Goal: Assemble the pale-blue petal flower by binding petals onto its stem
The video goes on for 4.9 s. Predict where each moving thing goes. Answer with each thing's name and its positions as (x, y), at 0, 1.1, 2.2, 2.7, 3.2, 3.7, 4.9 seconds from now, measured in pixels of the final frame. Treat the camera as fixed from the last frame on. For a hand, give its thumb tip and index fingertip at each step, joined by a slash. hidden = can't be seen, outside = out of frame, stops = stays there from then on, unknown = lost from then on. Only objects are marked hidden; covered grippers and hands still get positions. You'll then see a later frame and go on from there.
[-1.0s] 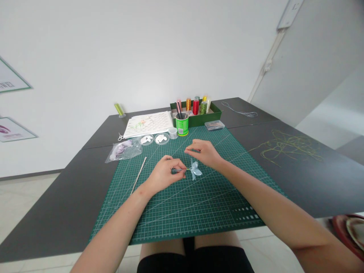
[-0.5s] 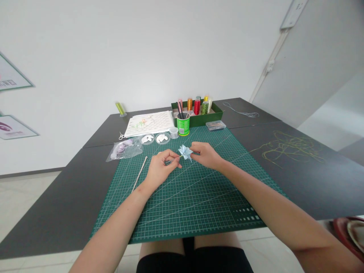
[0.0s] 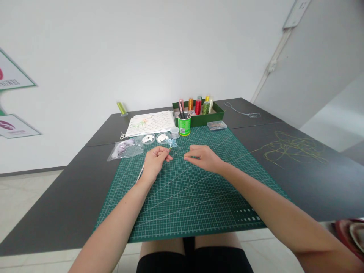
pale-blue petal flower on stem: (172, 143) (195, 167) (180, 148) (178, 147) (188, 163) (195, 168) (176, 145)
left hand: (171, 150)/(170, 152) (184, 169)/(184, 171) (173, 152)/(174, 153) (170, 152)/(170, 151) (179, 162)/(179, 161) (184, 167)/(186, 167) (169, 150)/(169, 152)
right hand: (185, 158)/(184, 162) (187, 150)/(186, 152) (183, 158)/(185, 163) (183, 161)/(181, 163) (187, 154)/(185, 156) (189, 148)/(188, 150) (183, 160)/(182, 164)

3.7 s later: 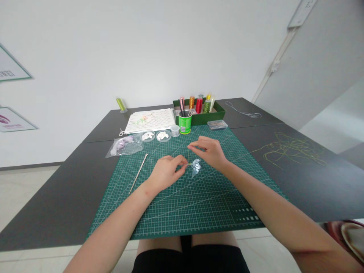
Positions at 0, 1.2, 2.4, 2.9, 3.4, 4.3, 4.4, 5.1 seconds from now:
pale-blue petal flower on stem: (195, 167) (176, 143) (191, 167) (194, 162) (174, 142) (191, 166) (192, 167) (191, 156)
left hand: (184, 165)/(185, 166) (170, 148)/(169, 150) (182, 165)/(184, 167) (185, 161)/(184, 162) (169, 147)/(168, 148) (182, 165)/(183, 167) (182, 166)/(183, 168) (182, 160)/(182, 161)
right hand: (189, 146)/(188, 149) (183, 159)/(182, 162) (188, 148)/(186, 150) (187, 150)/(186, 152) (184, 155)/(184, 160) (188, 151)/(185, 151) (188, 150)/(186, 151) (187, 154)/(186, 157)

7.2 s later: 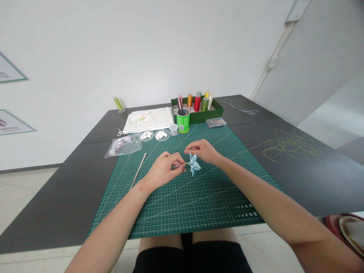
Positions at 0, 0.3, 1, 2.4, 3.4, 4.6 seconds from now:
pale-blue petal flower on stem: (193, 164) (183, 149) (178, 148) (191, 158) (178, 145) (195, 166)
left hand: (184, 165)/(183, 168) (178, 154)/(176, 156) (174, 154)/(173, 157) (183, 161)/(181, 165) (171, 150)/(171, 152) (185, 165)/(184, 168)
right hand: (184, 152)/(186, 154) (183, 155)/(185, 158) (181, 155)/(181, 159) (186, 152)/(185, 155) (183, 158)/(180, 162) (187, 144)/(187, 147)

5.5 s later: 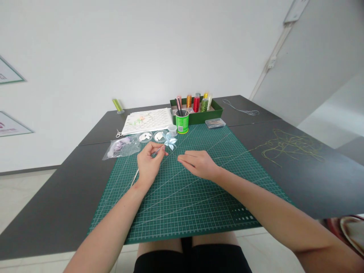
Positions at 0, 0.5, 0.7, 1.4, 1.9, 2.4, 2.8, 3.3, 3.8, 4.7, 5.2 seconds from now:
pale-blue petal flower on stem: (170, 141) (178, 149) (182, 154) (193, 166) (187, 156) (173, 144) (177, 149) (188, 164) (193, 167) (176, 146) (179, 150)
left hand: (164, 146)/(163, 148) (169, 154)/(170, 154) (174, 159)/(175, 160) (182, 167)/(182, 169) (177, 159)/(178, 161) (167, 148)/(166, 150) (168, 153)/(169, 154) (178, 165)/(179, 166) (181, 167)/(182, 169) (165, 151)/(167, 151) (169, 154)/(170, 154)
right hand: (180, 161)/(177, 161) (181, 162)/(180, 163) (184, 157)/(181, 158) (185, 146)/(186, 149) (184, 154)/(183, 157) (178, 161)/(179, 167) (181, 163)/(179, 164) (186, 150)/(184, 151) (186, 147)/(185, 149) (177, 165)/(176, 167) (181, 162)/(181, 164)

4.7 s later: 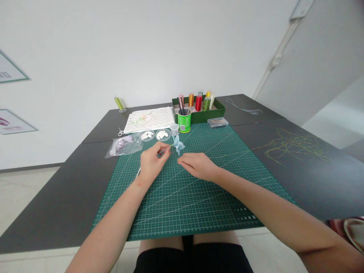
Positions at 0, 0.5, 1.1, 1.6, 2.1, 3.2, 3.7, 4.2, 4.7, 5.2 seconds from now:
pale-blue petal flower on stem: (178, 145) (181, 149) (191, 163) (194, 163) (184, 150) (187, 161) (196, 167) (196, 165) (191, 159) (182, 150)
left hand: (168, 150)/(169, 149) (171, 152)/(172, 153) (181, 163)/(181, 163) (182, 162)/(184, 162) (174, 152)/(175, 153) (178, 159)/(179, 161) (186, 165)/(188, 167) (187, 164)/(188, 166) (181, 160)/(182, 162) (172, 154)/(174, 154)
right hand: (179, 163)/(178, 165) (184, 161)/(183, 163) (190, 147)/(187, 148) (187, 148)/(188, 151) (184, 159)/(186, 164) (188, 151)/(184, 152) (190, 145)/(187, 146) (191, 145)/(190, 149) (185, 155)/(189, 162) (182, 168)/(181, 170)

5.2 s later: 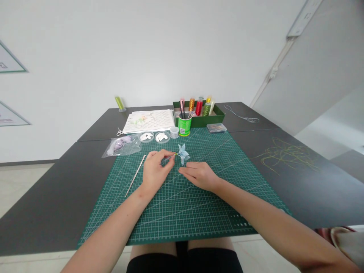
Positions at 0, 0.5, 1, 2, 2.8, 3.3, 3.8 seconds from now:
pale-blue petal flower on stem: (183, 154) (184, 156) (197, 173) (190, 160) (179, 150) (190, 166) (199, 174)
left hand: (172, 157)/(174, 158) (174, 158)/(175, 159) (187, 170)/(187, 172) (179, 161)/(180, 162) (171, 154)/(172, 154) (180, 166)/(181, 168) (187, 171)/(189, 174)
right hand: (182, 172)/(180, 174) (189, 171)/(185, 170) (196, 152)/(193, 153) (187, 161)/(189, 167) (185, 173)/(181, 174) (196, 160)/(191, 159) (198, 147)/(196, 150)

